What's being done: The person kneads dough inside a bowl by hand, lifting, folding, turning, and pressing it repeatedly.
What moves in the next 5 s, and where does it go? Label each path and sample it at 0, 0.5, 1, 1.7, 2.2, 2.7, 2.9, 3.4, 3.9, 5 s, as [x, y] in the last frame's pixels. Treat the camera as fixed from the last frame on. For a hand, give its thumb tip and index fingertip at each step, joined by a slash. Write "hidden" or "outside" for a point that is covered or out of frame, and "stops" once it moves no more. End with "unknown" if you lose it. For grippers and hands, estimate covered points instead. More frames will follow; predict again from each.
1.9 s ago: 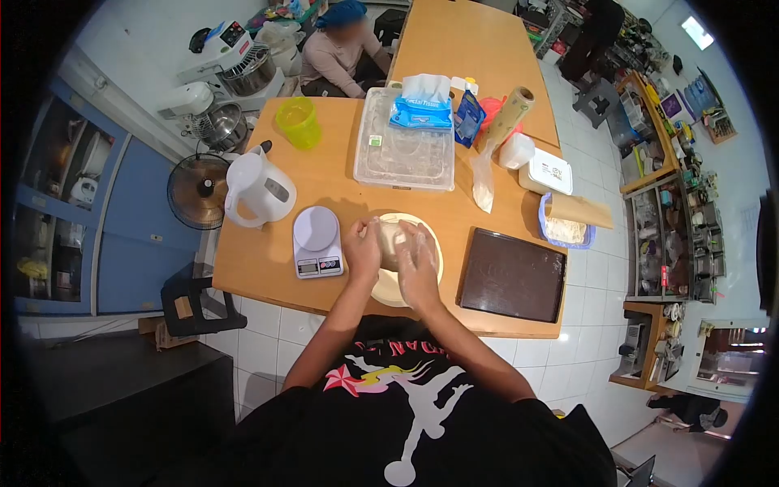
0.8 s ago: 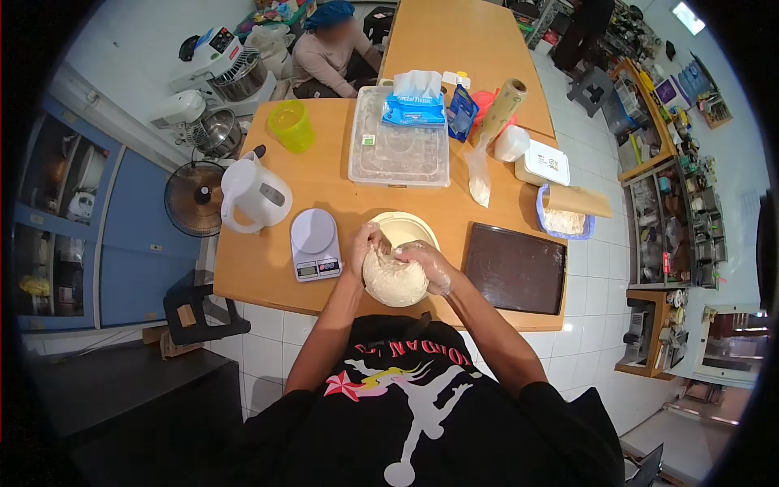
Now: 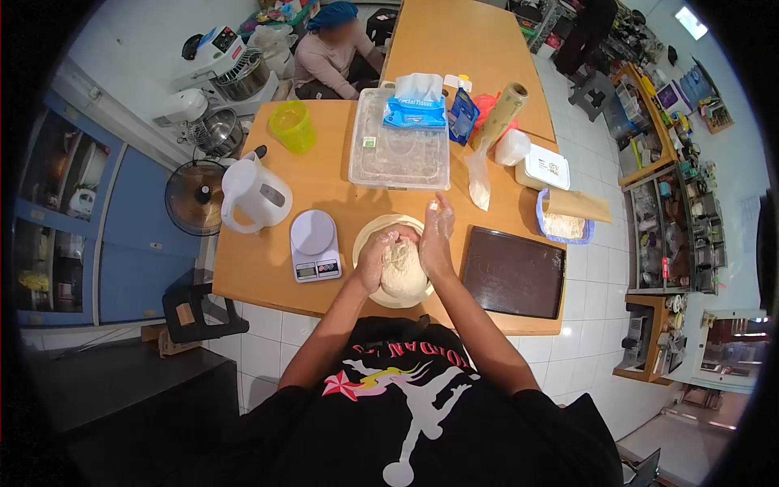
left hand: [392, 234]/[416, 239] [364, 227]/[376, 241] [397, 233]/[395, 228] [385, 239]/[395, 247] [375, 230]/[381, 250] [369, 232]/[402, 226] [376, 249]/[403, 247] [373, 245]/[375, 244] [375, 238]/[361, 230] [366, 246]/[360, 247]
right hand: [435, 204]/[439, 196] [411, 243]/[406, 236] [416, 232]/[413, 234] [416, 234]/[401, 243] [418, 249]/[390, 261] [404, 231]/[413, 202] [405, 219]/[420, 197] [410, 243]/[409, 244] [392, 266]/[403, 251] [389, 242]/[396, 240]

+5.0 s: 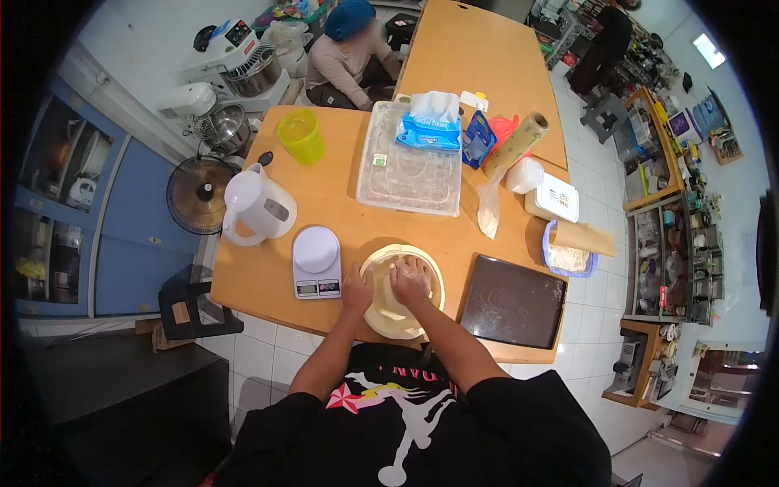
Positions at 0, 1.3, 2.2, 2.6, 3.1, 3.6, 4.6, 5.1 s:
ball of pale dough: [402, 290] [399, 298] [408, 304] [403, 316] [403, 298] [404, 292] [401, 303] [401, 293]
right hand: [393, 268]/[400, 266] [381, 290]/[388, 288] [400, 290]/[407, 292] [391, 313]/[396, 305] [389, 285]/[395, 284] [395, 258]/[400, 268] [389, 287]/[399, 284] [393, 268]/[402, 271]

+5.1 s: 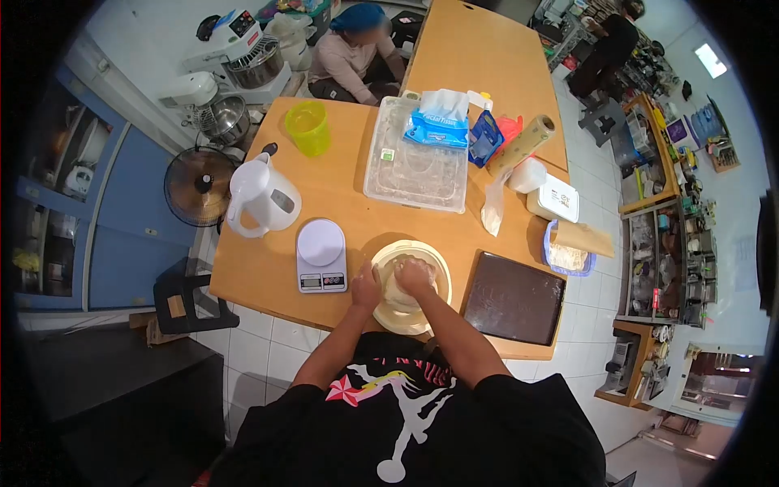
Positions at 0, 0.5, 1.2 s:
ball of pale dough: [405, 287] [412, 303] [410, 287]
right hand: [398, 263]/[406, 266] [401, 293]/[410, 290] [398, 264]/[404, 268]

